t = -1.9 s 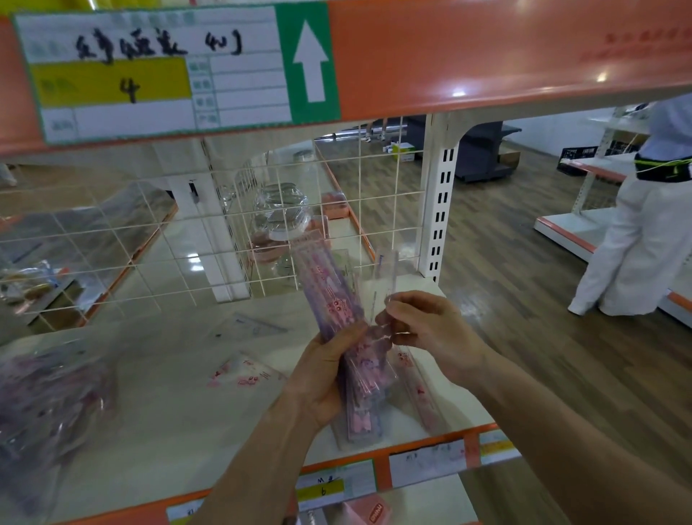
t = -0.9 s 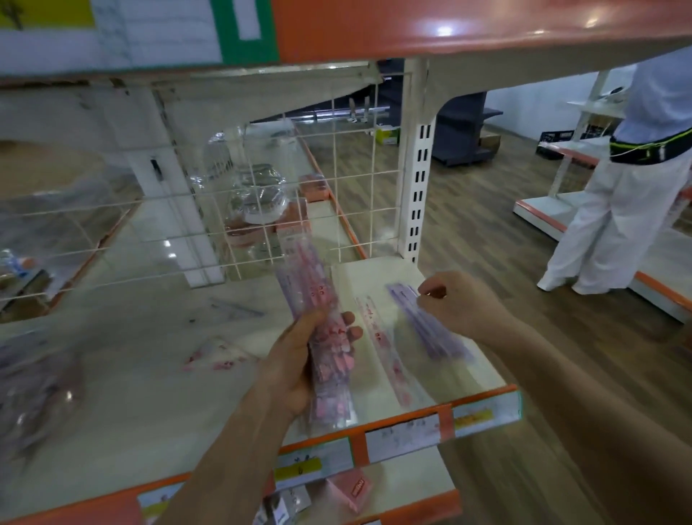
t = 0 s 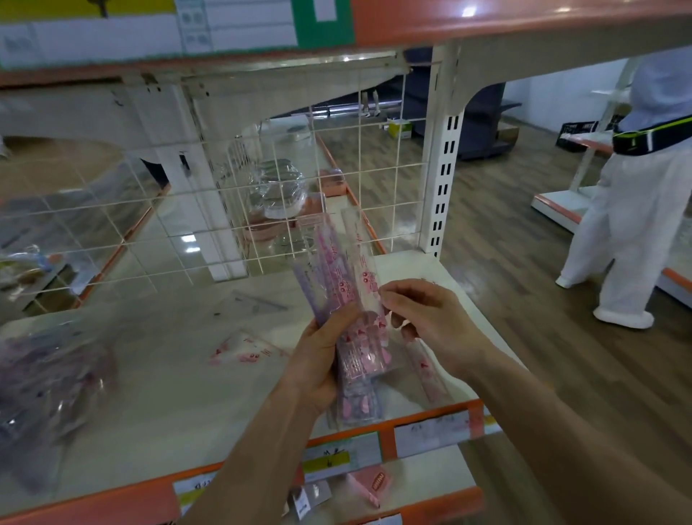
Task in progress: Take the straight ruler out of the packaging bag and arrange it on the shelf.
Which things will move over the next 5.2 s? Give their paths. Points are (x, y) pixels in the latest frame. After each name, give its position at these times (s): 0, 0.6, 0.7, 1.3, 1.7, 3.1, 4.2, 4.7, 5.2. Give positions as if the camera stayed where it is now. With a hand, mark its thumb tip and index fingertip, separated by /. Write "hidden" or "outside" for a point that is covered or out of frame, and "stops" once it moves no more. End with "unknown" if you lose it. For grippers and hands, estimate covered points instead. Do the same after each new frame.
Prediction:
bundle of packaged rulers: (342, 323) (344, 325) (344, 325) (339, 330) (343, 332) (338, 319) (320, 323) (315, 322) (324, 328)
pink patterned ruler: (369, 290) (414, 339) (415, 343) hidden hidden hidden hidden hidden hidden
pink patterned ruler: hidden hidden hidden (342, 290) (351, 284) (419, 342) hidden hidden hidden
clear ruler with pink lettering: hidden hidden hidden hidden hidden hidden (405, 319) (379, 349) (372, 343)
left hand: (365, 309)/(372, 298) (359, 304)/(363, 300) (357, 302)/(362, 300) (359, 311)/(370, 300) (360, 312)/(367, 298) (353, 299)/(361, 292) (322, 285)/(332, 288) (311, 285)/(325, 288) (324, 297)/(345, 290)
right hand: (384, 296)/(377, 299) (433, 336)/(432, 341) (431, 338)/(431, 344) (346, 330)/(363, 310) (372, 319)/(372, 315) (426, 339)/(424, 351) (425, 319)/(424, 334) (399, 335)/(401, 347) (375, 368)/(373, 372)

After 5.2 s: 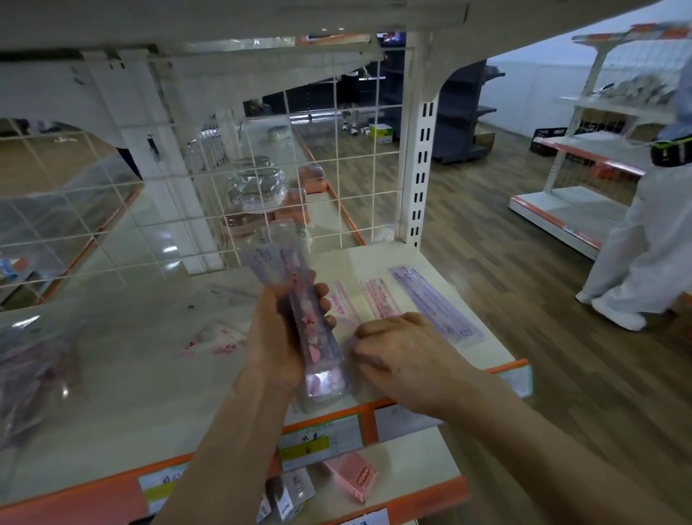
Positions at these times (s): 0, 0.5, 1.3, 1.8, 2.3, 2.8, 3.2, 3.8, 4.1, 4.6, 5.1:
bundle of packaged rulers: (303, 314) (307, 300) (319, 308) (318, 311) (312, 304) (312, 312) stops
pink patterned ruler: hidden (326, 297) (351, 291) (408, 320) hidden hidden hidden hidden hidden hidden hidden
clear purple-tinted ruler: hidden hidden hidden hidden hidden (325, 282) (372, 276) (450, 264) (445, 287) (429, 298) hidden
blue patterned ruler: hidden hidden hidden hidden hidden hidden (324, 289) (333, 295) (335, 299) (322, 295) (322, 297)
left hand: (303, 282)/(325, 275) (319, 280)/(336, 279) (329, 284)/(337, 277) (321, 280)/(341, 286) (327, 282)/(340, 281) (328, 280)/(339, 275) (321, 280)/(332, 277) (319, 277)/(328, 273) (320, 277)/(327, 277) (329, 284)/(336, 290) (326, 280)/(339, 282)
right hand: (355, 352)/(354, 358) (332, 314)/(344, 309) (350, 291)/(346, 291) (418, 316)/(411, 313) (316, 309)/(333, 279) (335, 319)/(333, 287) (373, 279)/(351, 281) (443, 271)/(438, 272) (454, 301)/(472, 307) (418, 313)/(451, 309) (331, 289)/(330, 299)

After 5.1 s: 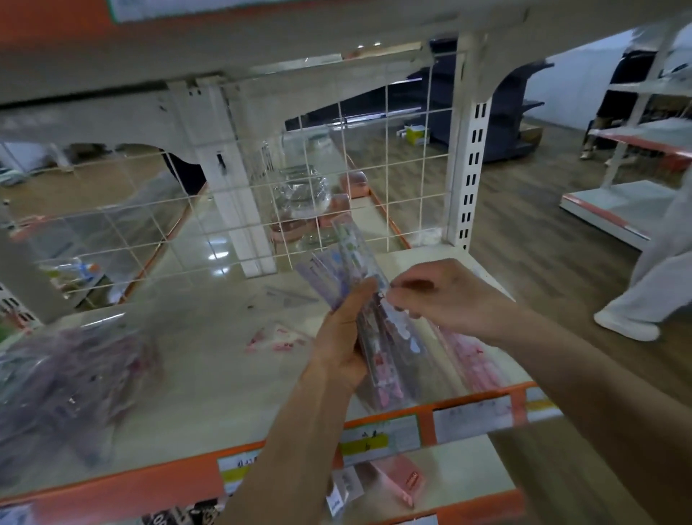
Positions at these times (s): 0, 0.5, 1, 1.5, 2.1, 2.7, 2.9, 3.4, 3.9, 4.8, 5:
bundle of packaged rulers: (368, 314) (360, 321) (346, 325) (312, 313) (304, 326) (327, 304) (309, 314) (330, 309) (335, 318) (307, 301) (302, 303)
blue patterned ruler: (384, 298) (404, 283) (422, 292) (402, 340) (375, 359) (371, 368) stops
green patterned ruler: hidden hidden (338, 307) (306, 300) (300, 312) (334, 298) (305, 299) (336, 291) (390, 275) (335, 351) (337, 355)
left hand: (380, 282)/(391, 284) (373, 279)/(376, 280) (330, 277)/(350, 278) (291, 266)/(312, 268) (290, 279)/(310, 280) (323, 273)/(335, 268) (300, 277)/(311, 273) (332, 275)/(346, 265) (338, 276)/(342, 272) (306, 309)/(304, 304) (301, 309)/(299, 306)
right hand: (386, 291)/(385, 301) (408, 291)/(413, 293) (424, 303)/(430, 294) (380, 335)/(400, 333) (363, 344)/(376, 338) (350, 345)/(355, 321) (361, 339)/(368, 351) (348, 315)/(355, 300) (408, 289)/(400, 298) (332, 371)/(346, 354) (348, 352)/(339, 340)

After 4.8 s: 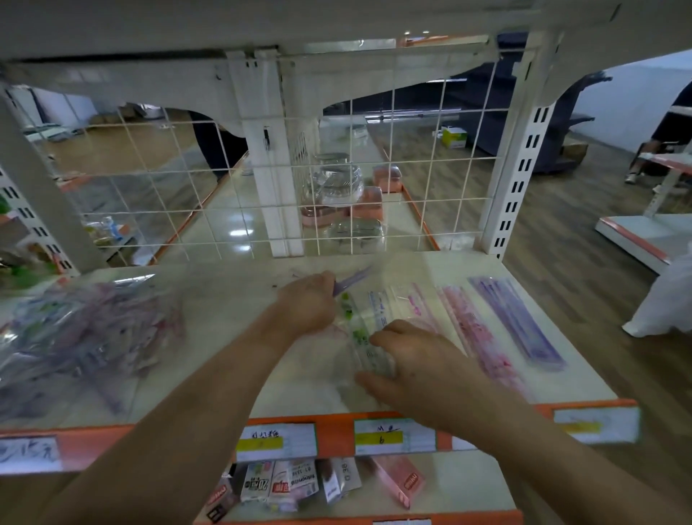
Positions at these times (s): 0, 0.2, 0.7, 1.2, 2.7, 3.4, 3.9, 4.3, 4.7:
bundle of packaged rulers: (333, 288) (328, 289) (307, 277) (357, 299) (382, 305) (383, 312) stops
pink patterned ruler: hidden hidden hidden (365, 327) (422, 301) (499, 309) (495, 340) hidden hidden
pale pink cloud-pattern ruler: hidden hidden hidden hidden hidden (414, 300) (416, 300) (435, 299) (424, 310)
left hand: (332, 296)/(329, 290) (327, 295)/(325, 291) (308, 284)/(309, 282) (369, 267)/(381, 260) (416, 293)/(422, 284) (409, 287)/(413, 285) (411, 291)/(414, 289) (414, 291)/(418, 285) (414, 284)/(422, 285)
right hand: (355, 360)/(369, 346) (372, 345)/(363, 331) (356, 357)/(354, 346) (412, 290)/(409, 310) (418, 302)/(417, 296) (507, 304)/(494, 304) (508, 318)/(510, 328) (435, 293)/(434, 290) (413, 322)/(408, 297)

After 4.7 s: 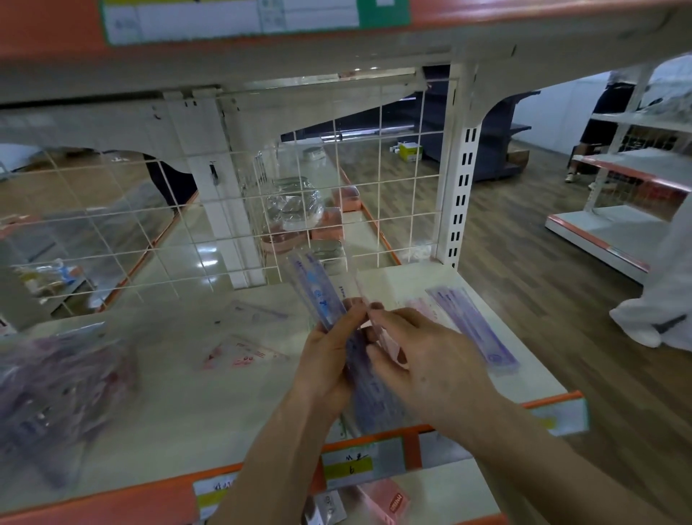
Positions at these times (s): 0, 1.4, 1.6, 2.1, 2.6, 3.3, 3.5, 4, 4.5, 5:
bundle of packaged rulers: (344, 336) (347, 303) (342, 303) (367, 294) (352, 291) (360, 304) (364, 303) (383, 305) (346, 301) (256, 306)
clear purple-tinted ruler: hidden hidden hidden (423, 319) (484, 283) (489, 325) (489, 319) hidden hidden hidden
blue patterned ruler: hidden (379, 319) (378, 318) (393, 312) (374, 304) (383, 319) (393, 317) (423, 307) (421, 303) (366, 352)
blue patterned ruler: hidden hidden hidden hidden hidden hidden hidden hidden (390, 324) (306, 338)
left hand: (369, 306)/(377, 305) (374, 312)/(385, 300) (376, 316)/(384, 307) (397, 303)/(406, 304) (378, 290)/(386, 288) (384, 299)/(403, 299) (394, 298)/(408, 301) (424, 305)/(424, 299) (376, 301)/(378, 299) (287, 305)/(292, 305)
right hand: (370, 344)/(365, 319) (377, 360)/(393, 370) (380, 358)/(393, 359) (426, 317)/(417, 335) (517, 289)/(496, 282) (486, 322)/(494, 319) (484, 320)/(491, 319) (426, 327)/(436, 339) (433, 314)/(426, 317) (370, 357)/(373, 367)

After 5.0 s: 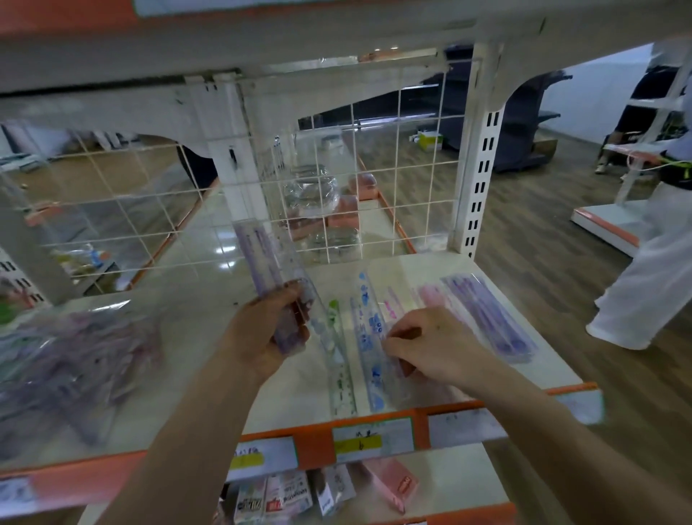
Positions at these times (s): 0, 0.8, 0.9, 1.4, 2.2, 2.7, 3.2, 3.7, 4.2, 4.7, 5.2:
bundle of packaged rulers: (272, 287) (357, 282) (363, 280) (386, 279) (261, 303) (276, 312) (301, 308) (318, 312) (403, 293) (407, 298) (407, 306)
blue patterned ruler: (320, 319) (405, 300) (418, 302) (426, 316) (364, 344) (409, 326) (375, 349) (361, 354) hidden hidden hidden
clear purple-tinted ruler: hidden hidden hidden hidden hidden hidden hidden hidden (433, 295) (515, 286) (509, 312)
left hand: (303, 287)/(307, 287) (399, 283)/(403, 284) (403, 282)/(410, 284) (430, 287)/(427, 289) (260, 285)/(289, 296) (274, 295)/(305, 305) (301, 290)/(332, 304) (322, 299)/(346, 305) (416, 289)/(433, 292) (422, 290)/(438, 295) (419, 290)/(441, 303)
right hand: (382, 340)/(385, 350) (408, 315)/(399, 323) (422, 311)/(410, 324) (424, 331)/(434, 325) (359, 333)/(361, 329) (408, 320)/(409, 320) (378, 338)/(383, 351) (387, 328)/(387, 345) (434, 327)/(432, 335) (532, 297)/(521, 305) (522, 315)/(514, 325)

